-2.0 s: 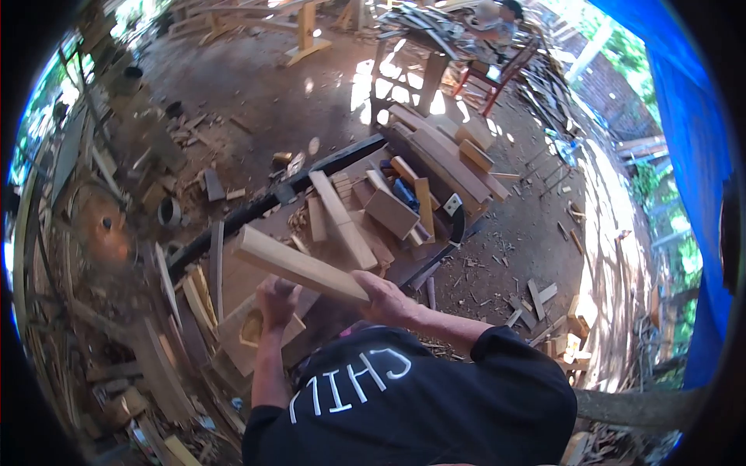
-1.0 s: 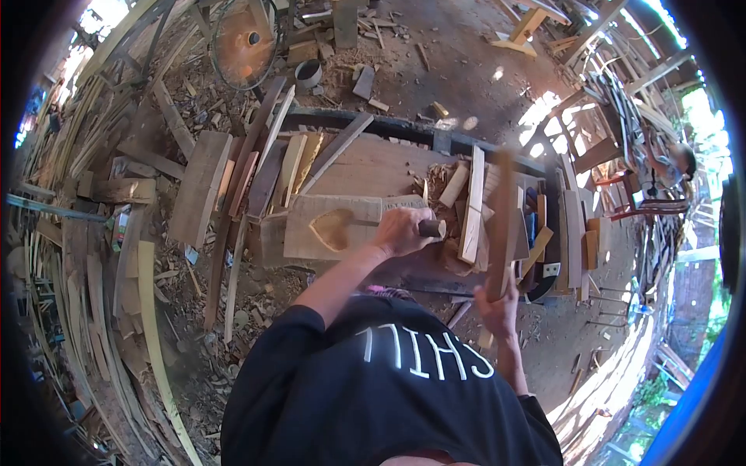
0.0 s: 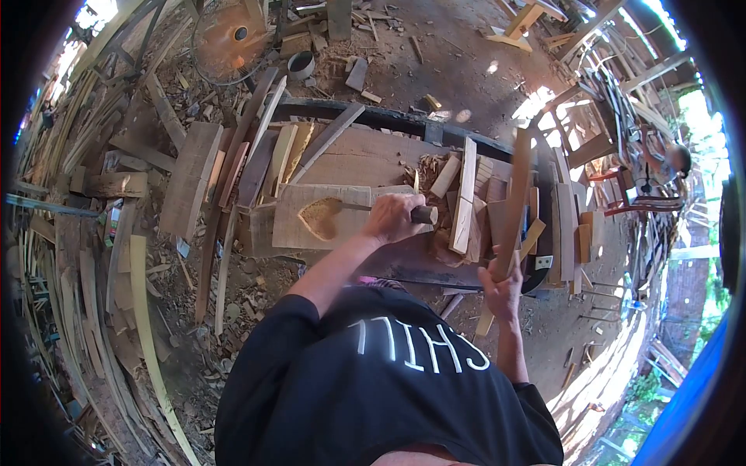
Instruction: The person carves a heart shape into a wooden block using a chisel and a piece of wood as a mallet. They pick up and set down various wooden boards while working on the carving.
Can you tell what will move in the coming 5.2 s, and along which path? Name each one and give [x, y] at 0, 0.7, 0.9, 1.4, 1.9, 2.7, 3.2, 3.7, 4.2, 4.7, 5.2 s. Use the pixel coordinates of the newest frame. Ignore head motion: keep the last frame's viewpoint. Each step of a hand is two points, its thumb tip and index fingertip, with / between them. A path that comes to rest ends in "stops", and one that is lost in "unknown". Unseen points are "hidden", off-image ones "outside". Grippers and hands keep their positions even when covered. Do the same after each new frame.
long wooden stick mallet: [514, 216] [444, 228] [486, 216] [503, 209] [485, 218] [436, 223] [439, 214] [458, 209] [463, 218] [462, 213] [495, 216]
wood-handled chisel: [394, 212] [382, 215] [397, 216] [389, 205] [393, 230] [369, 217] [377, 206] [376, 221] [378, 209] stops
left hand: [425, 218]/[419, 211] [408, 221]/[405, 214] [422, 224]/[421, 218] [417, 213]/[411, 207] [422, 242]/[419, 233] [398, 220]/[393, 214] [408, 210]/[401, 203] [405, 235]/[403, 225] [407, 216]/[406, 205] [414, 219]/[405, 213] [404, 219]/[402, 210]
right hand: [484, 270]/[496, 252] [458, 282]/[462, 262] [470, 280]/[478, 257] [478, 266]/[486, 244] [475, 279]/[481, 257] [452, 277]/[456, 253] [457, 270]/[460, 243] [456, 272]/[462, 245] [463, 265]/[471, 242] [459, 273]/[465, 251] [464, 264]/[472, 244]

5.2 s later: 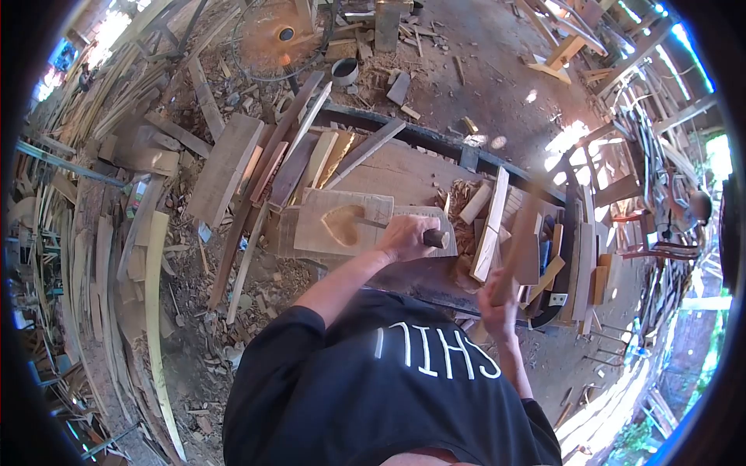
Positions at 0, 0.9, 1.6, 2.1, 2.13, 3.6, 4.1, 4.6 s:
long wooden stick mallet: [519, 250] [514, 239] [555, 252] [466, 254] [469, 252] [471, 255] [426, 234] [436, 233]
wood-handled chisel: [406, 232] [410, 235] [416, 233] [411, 234] [413, 236] [406, 242] [394, 258] [329, 227]
left hand: [433, 242]/[431, 233] [438, 245]/[435, 234] [445, 242]/[445, 233] [440, 240]/[436, 234] [439, 242]/[436, 235] [431, 256]/[433, 248] [419, 270]/[411, 262] [359, 221]/[348, 225]
right hand: [483, 293]/[493, 275] [496, 298]/[509, 276] [497, 295]/[507, 277] [472, 307]/[478, 283] [475, 305]/[482, 282] [461, 303]/[470, 281] [425, 277]/[445, 252] [425, 248]/[444, 227]

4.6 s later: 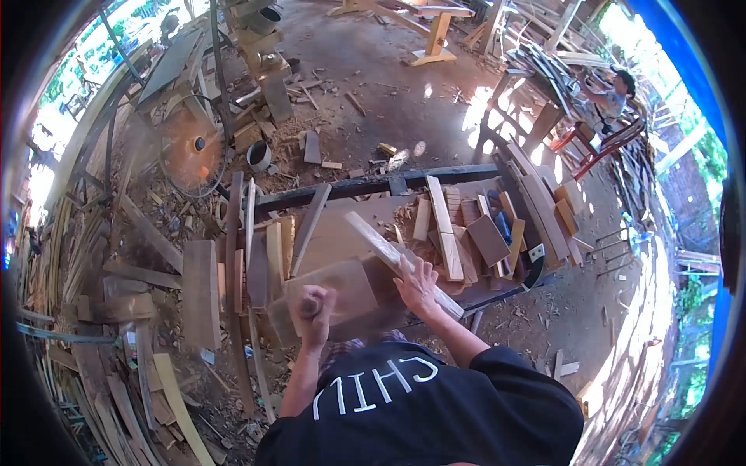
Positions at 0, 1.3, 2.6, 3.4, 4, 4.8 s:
wood-handled chisel: [310, 308] [321, 271] [257, 289] [289, 314] [315, 286] [352, 270]
wooden block with carved heart: [336, 296] [535, 356] [360, 285] [344, 296] [337, 297] [337, 297]
left hand: [331, 292]/[324, 298] [303, 260]/[306, 255] [254, 279]/[252, 280] [314, 307]/[308, 304] [339, 276]/[332, 283] [369, 259]/[360, 266]
right hand: [397, 281]/[402, 256] [524, 364]/[532, 363] [395, 293]/[395, 293] [386, 319]/[392, 309] [410, 300]/[419, 277] [415, 293]/[412, 267]

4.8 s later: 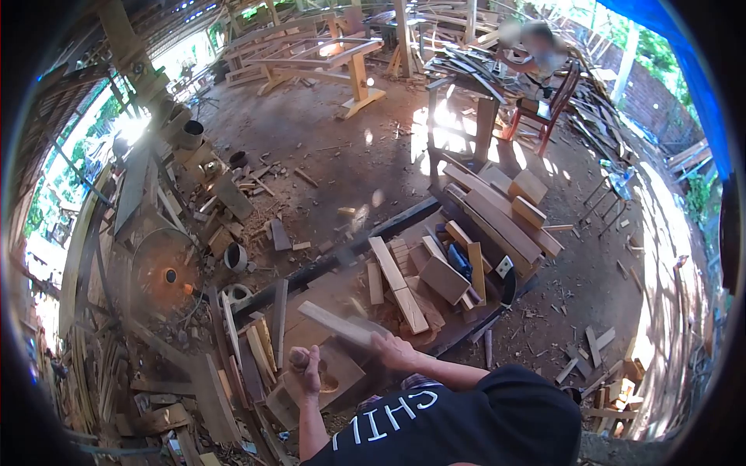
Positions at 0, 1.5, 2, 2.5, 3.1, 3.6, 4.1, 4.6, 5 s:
long wooden stick mallet: [359, 336] [368, 331] [363, 324] [382, 331] [399, 344] [461, 302] [462, 323] [464, 318] [450, 324]
wood-handled chisel: [302, 361] [314, 368] [306, 365] [320, 356] [341, 362] stops
left hand: [313, 348]/[308, 356] [330, 360]/[322, 366] [322, 354]/[315, 365] [334, 345]/[328, 346] [361, 353]/[353, 351] [362, 355]/[355, 354] [365, 358]/[358, 357] [360, 357]/[354, 355] [358, 355]/[353, 356]
right hand: [383, 357]/[372, 334] [382, 349]/[377, 336] [382, 354]/[381, 340] [405, 377]/[405, 358] [421, 386]/[417, 367] [428, 374]/[431, 356] [428, 386]/[431, 371] [435, 381]/[439, 365] [423, 385]/[425, 365]

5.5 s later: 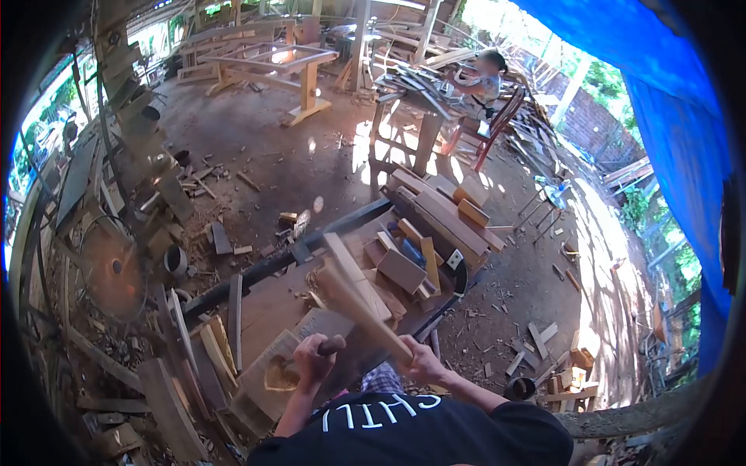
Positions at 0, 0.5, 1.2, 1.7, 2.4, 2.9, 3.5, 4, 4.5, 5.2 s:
long wooden stick mallet: [373, 317] [339, 339] [359, 332] [358, 334] [392, 324] [379, 342] [383, 362] [360, 365] [368, 371] [372, 367]
wood-handled chisel: [318, 351] [295, 357] [323, 376] [327, 361] [334, 359] [341, 371] [285, 380] [285, 385] [276, 389] [281, 374]
left hand: [335, 342]/[326, 345] [304, 341]/[295, 349] [342, 365]/[330, 370] [344, 354]/[336, 355] [352, 357]/[343, 349] [362, 370]/[351, 366] [330, 346]/[316, 352] [312, 365]/[302, 372] [298, 376]/[289, 380] [300, 363]/[294, 370]
right hand: [398, 363]/[393, 342] [382, 369]/[373, 350] [390, 368]/[389, 349] [390, 371]/[386, 350] [405, 368]/[404, 346] [406, 381]/[404, 363] [407, 373]/[401, 363] [376, 380]/[374, 369] [383, 383]/[384, 375] [391, 379]/[384, 369]

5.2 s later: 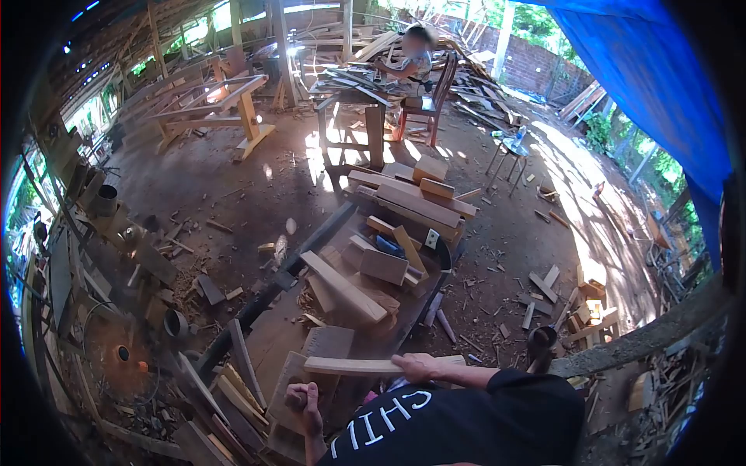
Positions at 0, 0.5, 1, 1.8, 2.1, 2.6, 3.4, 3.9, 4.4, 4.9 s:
long wooden stick mallet: [382, 367] [382, 357] [380, 367] [379, 358] [370, 357] [361, 355] [345, 319] [349, 318] [384, 263] [361, 301]
wood-handled chisel: [297, 400] [300, 396] [303, 393] [298, 381] [310, 378] [318, 373] [322, 362] [325, 358] [317, 350] [323, 347]
left hand: [311, 384]/[308, 392] [313, 377]/[310, 389] [319, 377]/[315, 388] [310, 364]/[305, 377] [322, 361]/[317, 373] [329, 355]/[324, 369] [328, 345]/[324, 355] [337, 338]/[328, 332] [333, 336]/[323, 332] [329, 339]/[322, 341]
right hand: [405, 372]/[395, 365] [405, 360]/[395, 352] [407, 372]/[395, 363] [399, 364]/[394, 355] [395, 364]/[387, 353] [388, 367]/[381, 351] [381, 337]/[372, 323] [398, 328]/[389, 313] [399, 310]/[394, 294] [394, 330]/[385, 311]

